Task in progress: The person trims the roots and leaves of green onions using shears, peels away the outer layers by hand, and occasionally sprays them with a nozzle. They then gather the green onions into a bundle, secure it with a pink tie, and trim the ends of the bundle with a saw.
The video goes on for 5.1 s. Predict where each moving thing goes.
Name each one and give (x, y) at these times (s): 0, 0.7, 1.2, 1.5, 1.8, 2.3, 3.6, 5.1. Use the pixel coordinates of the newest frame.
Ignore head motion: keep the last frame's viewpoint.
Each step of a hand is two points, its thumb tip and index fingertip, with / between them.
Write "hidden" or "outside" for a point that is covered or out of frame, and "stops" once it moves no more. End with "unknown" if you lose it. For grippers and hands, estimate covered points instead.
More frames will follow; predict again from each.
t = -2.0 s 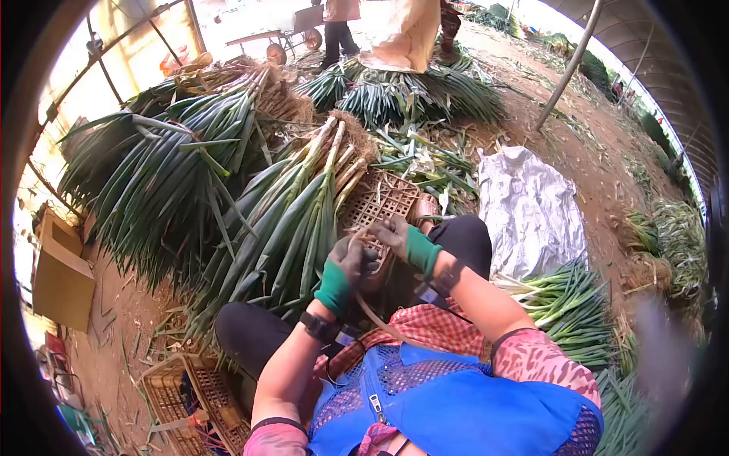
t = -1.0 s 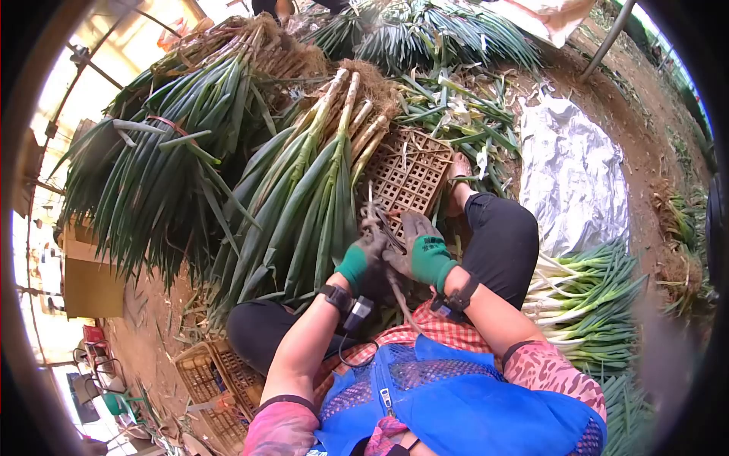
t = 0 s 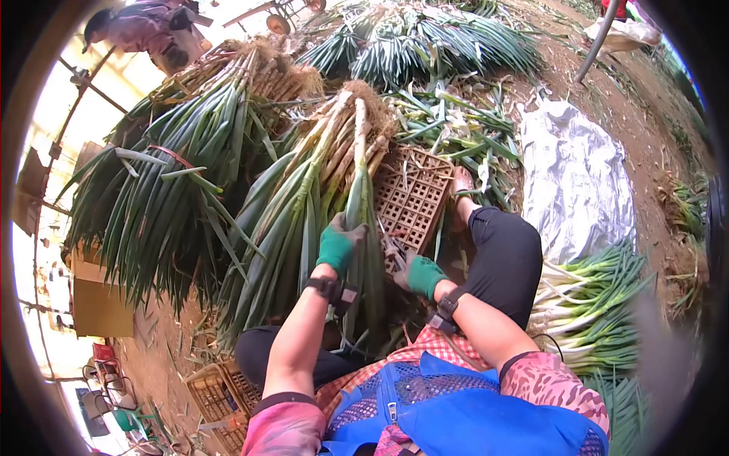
spray nozzle with hose: (394, 251) (419, 278) (436, 260) (488, 227) (553, 213) (550, 191) (561, 196) (416, 244)
green onion: (360, 177) (403, 232) (406, 229) (403, 224) (400, 229) (398, 230) (398, 230) (399, 249)
left hand: (366, 228)/(358, 222) (388, 277)/(384, 276) (385, 269)/(385, 271) (385, 277)/(372, 268) (373, 273)/(364, 259) (333, 279)/(327, 267) (366, 290)/(356, 274) (384, 268)/(381, 259)
right hand: (400, 275)/(409, 261) (422, 315)/(431, 301) (436, 295)/(441, 276) (480, 267)/(489, 245) (533, 237)/(546, 222) (528, 214)/(544, 204) (530, 219)/(546, 210) (416, 268)/(430, 252)

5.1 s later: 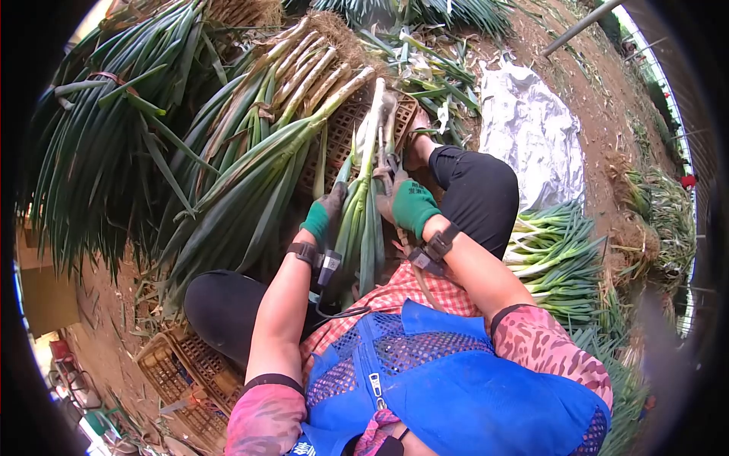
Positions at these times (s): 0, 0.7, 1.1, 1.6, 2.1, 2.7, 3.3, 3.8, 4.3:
spray nozzle with hose: (385, 171) (383, 149) (384, 185) (376, 203) (371, 189) (373, 175) (372, 183) (378, 192) (370, 205)
green onion: (310, 125) (310, 125) (305, 131) (333, 160) (350, 176) (345, 170) (374, 164) stops
green onion: hidden hidden hidden hidden hidden (306, 140) (306, 140) (310, 144) (329, 163)
left hand: (345, 200)/(340, 190) (340, 200)/(336, 201) (266, 173)/(246, 155) (311, 203)/(306, 193) (319, 216)/(321, 197) (322, 202)/(328, 208) (351, 194)/(331, 189) (302, 185)/(297, 179) (330, 202)/(306, 194)
right hand: (385, 197)/(399, 182) (382, 173)/(394, 167) (385, 210)/(400, 197) (379, 235)/(391, 221) (374, 215)/(388, 201) (377, 203)/(378, 187) (373, 212)/(387, 191) (379, 218)/(395, 205) (377, 238)/(390, 221)

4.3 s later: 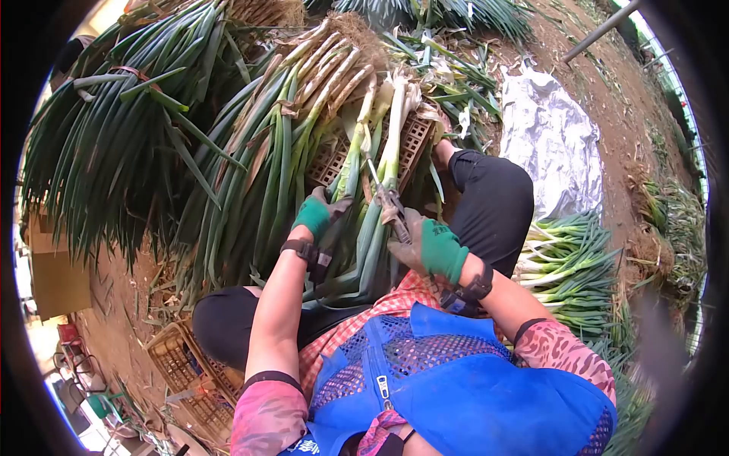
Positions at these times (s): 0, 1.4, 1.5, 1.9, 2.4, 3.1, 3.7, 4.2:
spray nozzle with hose: (390, 206) (385, 141) (389, 159) (381, 132) (376, 197) (399, 192) (397, 189) (406, 185)
green onion: (351, 163) (366, 169) (363, 169) (361, 165) (344, 162) (366, 160) stops
green onion: hidden hidden hidden hidden hidden (285, 111) (315, 121) (344, 121)
left hand: (350, 202)/(327, 194) (359, 205)/(341, 209) (355, 201)/(350, 208) (349, 206)/(348, 207) (340, 193)/(336, 197) (251, 158)/(219, 139) (318, 160)/(288, 143) (346, 166)/(331, 161)
right hand: (395, 240)/(409, 223) (387, 170)/(391, 155) (393, 185)/(404, 170) (380, 157)/(392, 152) (379, 228)/(389, 223) (398, 220)/(416, 209) (395, 216)/(411, 208) (401, 212)/(412, 201)

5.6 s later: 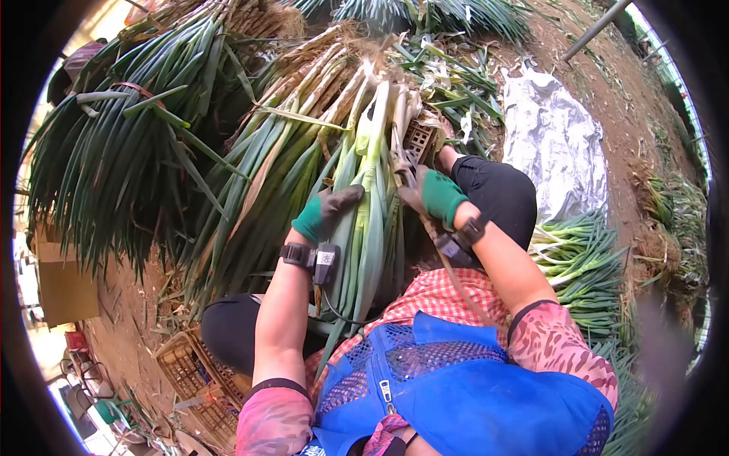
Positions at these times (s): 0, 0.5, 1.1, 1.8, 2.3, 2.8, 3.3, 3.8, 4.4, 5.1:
spray nozzle with hose: (403, 166) (403, 137) (399, 187) (401, 205) (396, 134) (380, 148) (402, 210) (392, 212) (392, 160) (392, 137)
green onion: (371, 165) (384, 183) stops
green onion: hidden hidden (346, 171) (367, 168) (367, 170) (366, 174) (358, 155) hidden hidden hidden
green onion: hidden hidden hidden (324, 140) (324, 140) (324, 140) (331, 165) (348, 149) (359, 159) (359, 160)
left hand: (348, 204)/(362, 195) (369, 221)/(377, 210) (335, 194)/(317, 196) (368, 196)/(358, 193) (375, 201)/(357, 203) (378, 205)/(365, 208) (313, 215)/(301, 202) (342, 168)/(328, 176) (346, 172)/(334, 191) (362, 190)/(346, 198)
right hand: (403, 188)/(419, 178) (406, 157)/(418, 154) (402, 218)/(412, 193) (402, 235)/(414, 222) (396, 158)/(406, 149) (388, 169)/(392, 161) (409, 240)/(421, 223) (395, 249)/(402, 229) (390, 183)/(403, 177) (389, 153)/(398, 157)

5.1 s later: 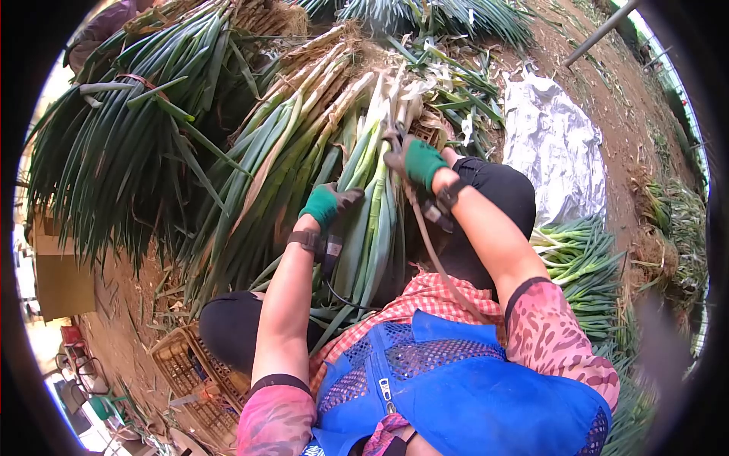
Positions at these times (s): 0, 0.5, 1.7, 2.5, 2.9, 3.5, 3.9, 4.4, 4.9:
spray nozzle with hose: (395, 137) (401, 155) (401, 189) (402, 183) (400, 191) (382, 205) (370, 213) (367, 198) (382, 129)
green onion: hidden hidden (308, 137) (325, 118) (357, 144) (348, 149) (347, 150) (352, 161) (359, 154)
left hand: (364, 188)/(348, 195) (361, 193)/(349, 195) (326, 198)/(318, 203) (326, 154)/(316, 144) (351, 167)/(331, 159) (330, 165)/(328, 169) (332, 163)/(327, 166) (334, 160)/(332, 163) (339, 161)/(334, 167)
right hand: (391, 152)/(400, 156) (394, 177)/(407, 174) (400, 218)/(415, 208) (401, 204)/(413, 201) (402, 222)/(409, 218) (386, 237)/(399, 227) (379, 242)/(388, 228) (373, 226)/(377, 211) (374, 147)/(393, 147)

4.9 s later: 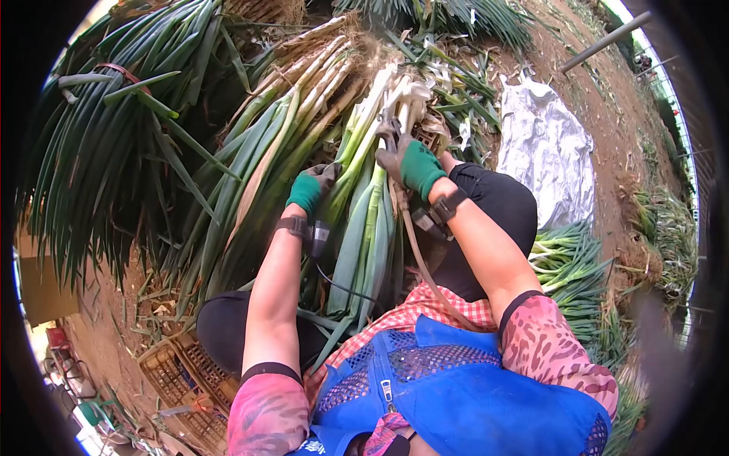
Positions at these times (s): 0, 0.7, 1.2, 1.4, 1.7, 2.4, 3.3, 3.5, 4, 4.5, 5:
spray nozzle with hose: (388, 135) (400, 173) (406, 118) (402, 113) (377, 164) (380, 221) (383, 173) (386, 168) (393, 133) (390, 139) (396, 195)
green onion: hidden hidden hidden hidden (302, 150) (347, 142) (341, 159) (344, 159) (347, 154) (347, 153) (334, 157)
left hand: (338, 166)/(331, 171) (340, 166)/(340, 168) (340, 174)/(333, 180) (340, 175)/(333, 180) (333, 173)/(321, 175) (334, 159)/(321, 164) (322, 168)/(310, 180) (325, 171)/(313, 183) (327, 172)/(317, 182) (334, 177)/(322, 185) (261, 177)/(240, 153)
right hand: (380, 155)/(398, 155) (395, 198)/(407, 187) (401, 139)/(401, 138) (401, 130)/(404, 130) (383, 189)/(389, 176) (388, 255)/(392, 235) (384, 200)/(398, 195) (386, 195)/(399, 189) (390, 156)/(396, 153) (389, 162)/(400, 157) (400, 221)/(413, 212)

